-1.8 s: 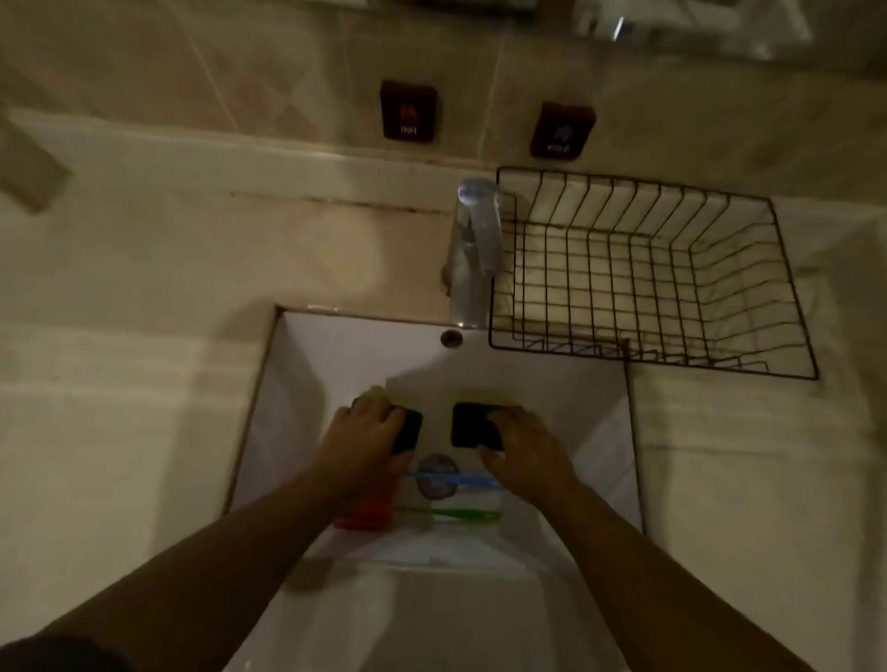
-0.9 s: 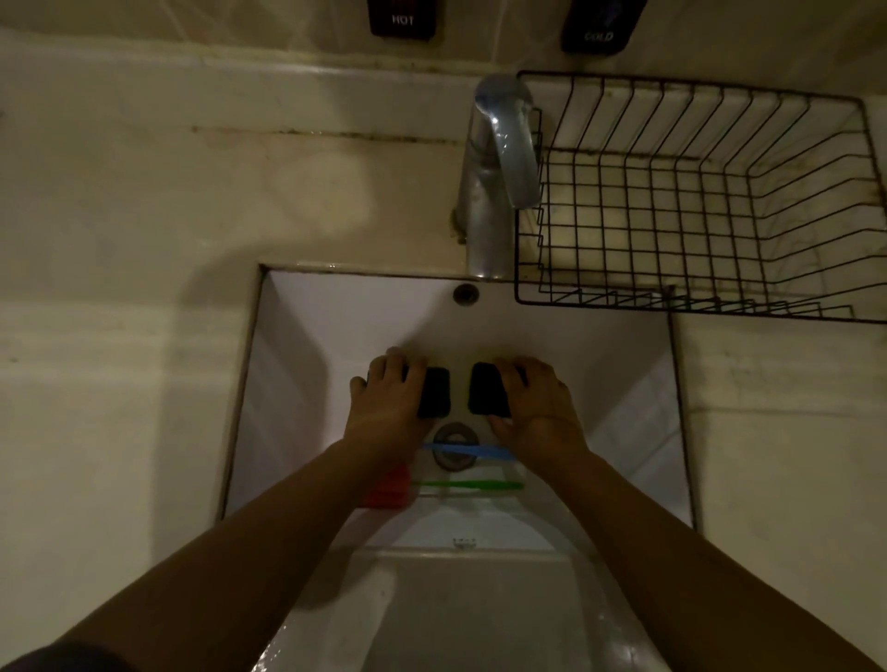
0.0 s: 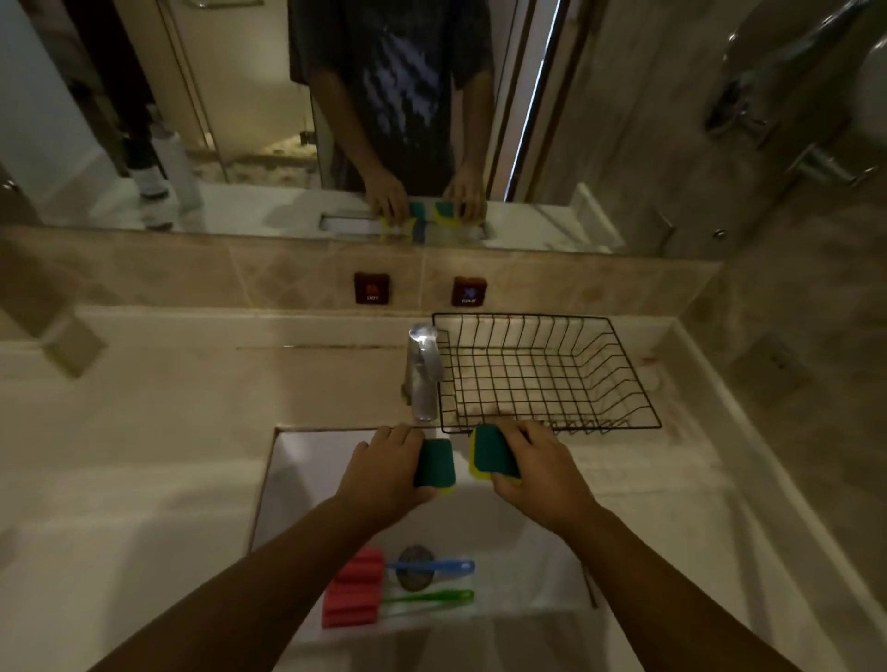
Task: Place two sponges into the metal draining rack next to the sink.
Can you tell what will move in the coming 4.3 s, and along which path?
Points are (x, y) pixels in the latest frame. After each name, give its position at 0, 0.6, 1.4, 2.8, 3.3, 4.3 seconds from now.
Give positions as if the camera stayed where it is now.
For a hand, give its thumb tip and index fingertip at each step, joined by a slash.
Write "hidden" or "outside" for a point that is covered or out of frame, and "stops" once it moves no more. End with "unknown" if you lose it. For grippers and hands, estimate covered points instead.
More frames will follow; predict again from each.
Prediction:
green and yellow sponge: (423, 463) (508, 391) (487, 364) (482, 359) stops
green and yellow sponge: (500, 452) (562, 387) (533, 358) (529, 356) (529, 356) (536, 359)
left hand: (438, 487)/(426, 432) (522, 410)/(508, 368) (491, 379)/(487, 338) (485, 369)/(484, 340) (494, 366)/(484, 337) (496, 378)/(490, 363)
right hand: (491, 474)/(498, 416) (554, 402)/(558, 359) (526, 376)/(531, 348) (525, 374)/(527, 343) (524, 373)/(524, 345) (536, 373)/(534, 358)

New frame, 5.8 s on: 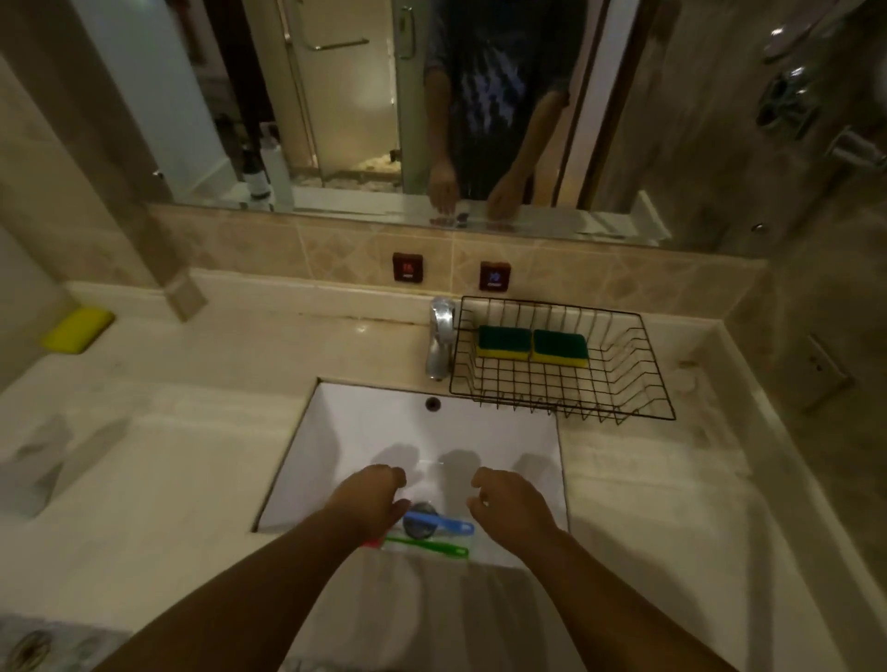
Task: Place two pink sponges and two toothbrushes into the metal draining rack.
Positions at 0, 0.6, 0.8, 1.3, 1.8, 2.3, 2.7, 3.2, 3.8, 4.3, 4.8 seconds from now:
blue-handled pink sponge brush: (413, 515) (410, 518) (408, 521) (404, 523) (410, 510) (463, 458) (507, 397) (527, 356) (518, 384) (516, 386) (521, 379)
green-handled pink sponge brush: (405, 542) (405, 542) (405, 540) (397, 541) (398, 531) (439, 487) (497, 438) (536, 379) (527, 395) (528, 401) (534, 396)
left hand: (408, 496)/(402, 488) (402, 522)/(407, 509) (406, 527)/(413, 517) (406, 531)/(400, 535) (409, 525)/(408, 525) (456, 485)/(452, 487) (516, 430)/(508, 434) (552, 370)/(546, 375) (547, 389)/(545, 394) (543, 394)/(539, 402) (543, 386)/(538, 393)
right hand: (468, 492)/(470, 481) (448, 517)/(447, 504) (438, 518)/(440, 506) (435, 513)/(439, 512) (445, 508)/(443, 510) (492, 457)/(494, 466) (539, 399)/(543, 408) (562, 347)/(565, 354) (552, 373)/(550, 375) (550, 373)/(549, 376) (560, 368)/(557, 364)

